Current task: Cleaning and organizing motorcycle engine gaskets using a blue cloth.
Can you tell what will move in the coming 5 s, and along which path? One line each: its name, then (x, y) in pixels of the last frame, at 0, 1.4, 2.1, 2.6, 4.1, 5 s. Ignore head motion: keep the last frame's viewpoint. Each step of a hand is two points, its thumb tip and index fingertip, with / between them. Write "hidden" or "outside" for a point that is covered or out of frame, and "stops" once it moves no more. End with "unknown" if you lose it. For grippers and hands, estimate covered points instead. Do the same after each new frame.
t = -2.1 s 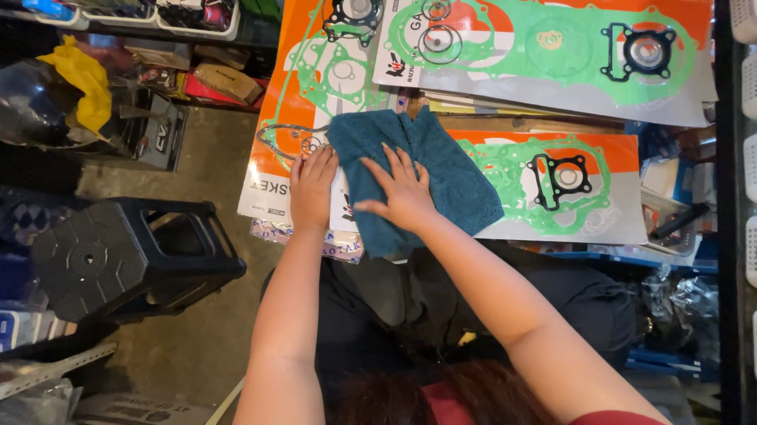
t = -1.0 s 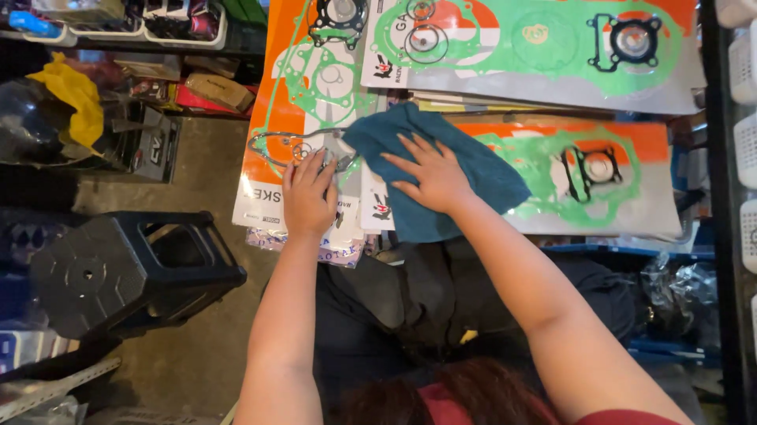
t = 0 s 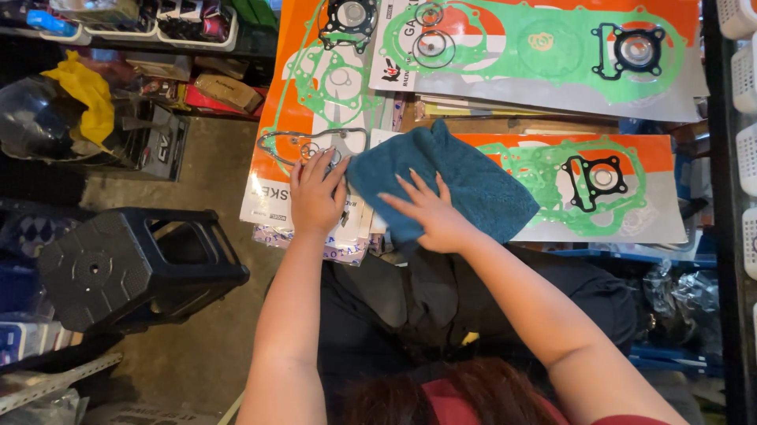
blue cloth: (440, 185) (418, 185) (578, 181) (500, 179) (496, 177) (558, 181)
left hand: (341, 180)/(348, 160) (328, 176)/(336, 159) (331, 177)/(334, 159) (325, 172)/(337, 155) stops
right hand: (416, 235)/(383, 195) (370, 208)/(372, 174) (556, 151)/(587, 136) (447, 171)/(466, 144) (431, 176)/(451, 148) (522, 167)/(547, 144)

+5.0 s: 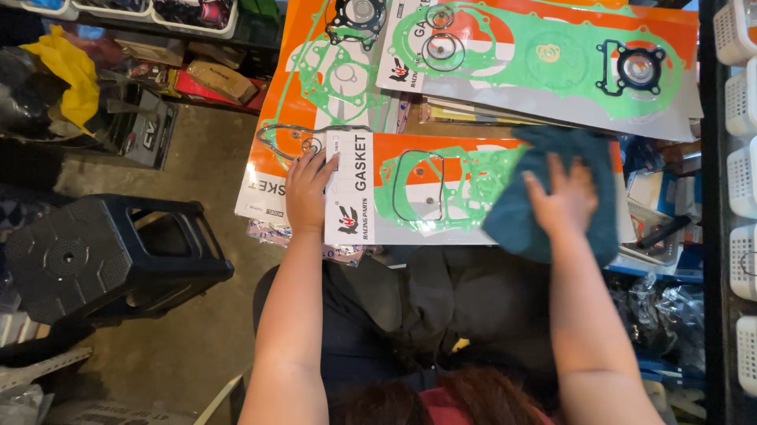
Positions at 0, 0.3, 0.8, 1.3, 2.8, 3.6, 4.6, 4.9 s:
blue cloth: (558, 195) (565, 193) (455, 189) (420, 188) (589, 182) (587, 194) (475, 193) (473, 189)
left hand: (327, 172)/(337, 156) (325, 171)/(337, 156) (325, 170)/(334, 152) (327, 171)/(336, 154) (346, 176)/(339, 155) (332, 167)/(340, 150) (335, 174)/(337, 153) (330, 170)/(335, 150)
right hand: (524, 179)/(549, 158) (528, 176)/(560, 159) (396, 209)/(406, 175) (369, 196)/(359, 169) (592, 155)/(613, 150) (572, 179)/(602, 165) (401, 204)/(426, 163) (406, 203)/(422, 166)

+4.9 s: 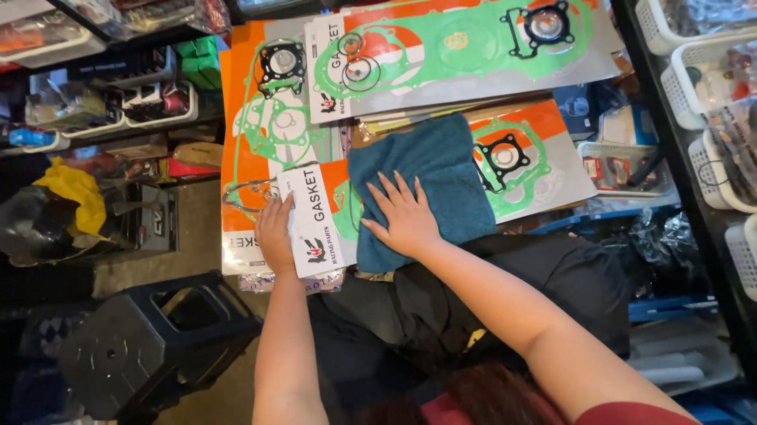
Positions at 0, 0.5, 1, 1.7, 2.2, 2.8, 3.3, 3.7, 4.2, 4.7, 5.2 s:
blue cloth: (421, 191) (418, 192) (417, 193) (457, 183) (537, 158) (500, 167) (422, 188) (399, 193) (396, 199) (426, 193) (424, 180)
right hand: (363, 223)/(369, 185) (364, 224)/(368, 189) (364, 224)/(367, 189) (416, 194)/(421, 165) (521, 145)/(531, 125) (447, 177)/(453, 154) (368, 199)/(370, 177) (350, 206)/(344, 186) (355, 243)/(349, 217) (410, 225)/(410, 208) (391, 186)/(399, 158)

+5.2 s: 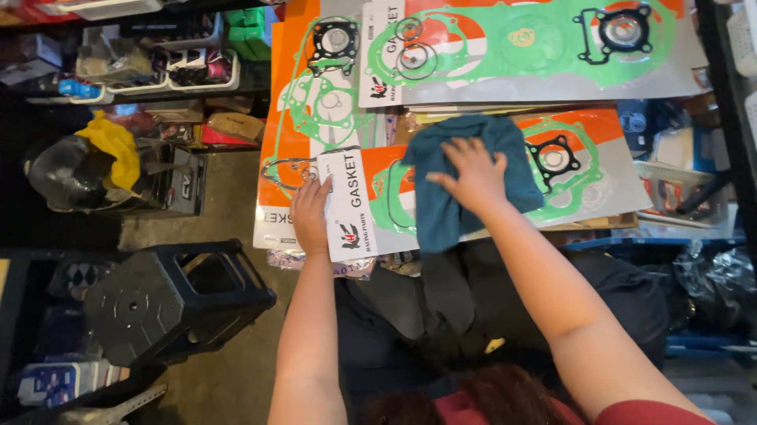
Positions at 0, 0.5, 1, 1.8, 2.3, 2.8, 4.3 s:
blue cloth: (468, 175) (450, 171) (453, 169) (436, 193) stops
right hand: (432, 177)/(444, 148) (405, 174)/(430, 137) (429, 194)/(423, 148) (372, 236)/(370, 186) unknown

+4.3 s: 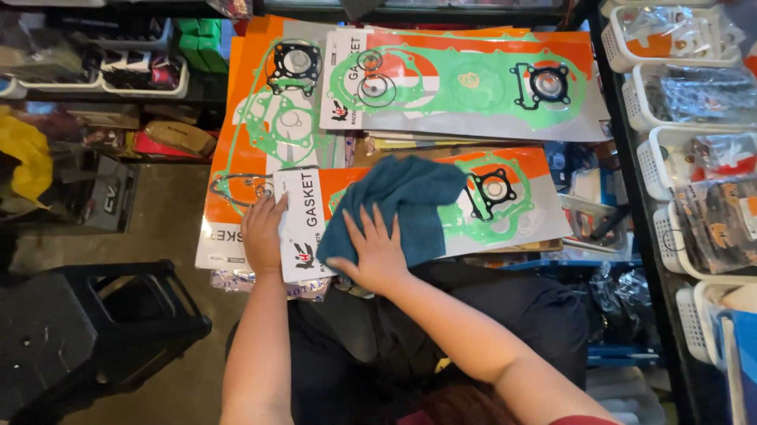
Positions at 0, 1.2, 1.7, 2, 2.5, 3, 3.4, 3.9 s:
blue cloth: (393, 215) (539, 190) (531, 196) (510, 203) (474, 205) (513, 198) (518, 194) (452, 201)
right hand: (332, 261)/(347, 213) (508, 185)/(529, 171) (487, 202)/(511, 181) (430, 234)/(439, 209) (444, 208)/(454, 183) (487, 181)/(506, 164) (505, 175)/(527, 162) (414, 200)/(434, 173)

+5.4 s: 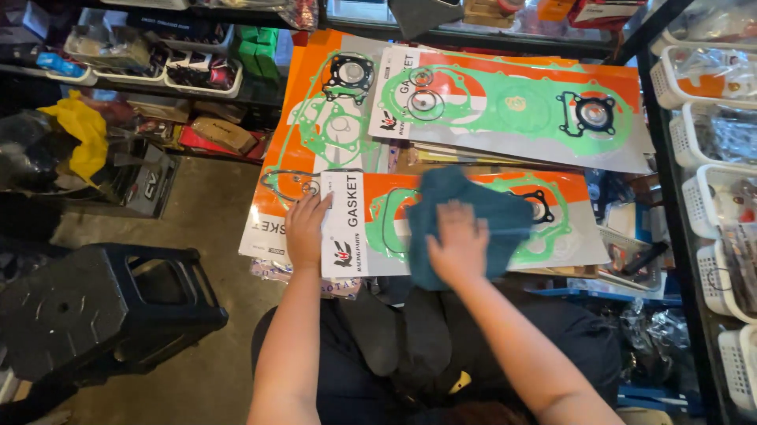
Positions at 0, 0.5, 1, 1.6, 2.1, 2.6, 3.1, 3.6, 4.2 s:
blue cloth: (466, 227) (370, 216) (482, 221) (466, 233) (542, 222) (553, 228) (550, 232) (558, 236) (564, 257)
packaged green gasket set: (461, 223) (461, 223) (461, 223) (461, 223) (461, 223) (457, 224) (470, 229) (485, 236) (474, 39)
left hand: (321, 211)/(331, 195) (315, 216)/(321, 205) (316, 213)/(326, 198) (315, 210)/(326, 196) (311, 211)/(326, 196) (304, 210)/(321, 191) (343, 200)/(342, 197) (348, 293)/(341, 256) (338, 93)/(310, 65)
right hand: (430, 237)/(443, 207) (342, 231)/(343, 194) (472, 220)/(482, 196) (425, 249)/(441, 216) (533, 217)/(559, 202) (581, 233)/(593, 226) (582, 236)/(596, 233) (588, 236)/(588, 241) (591, 252)/(588, 251)

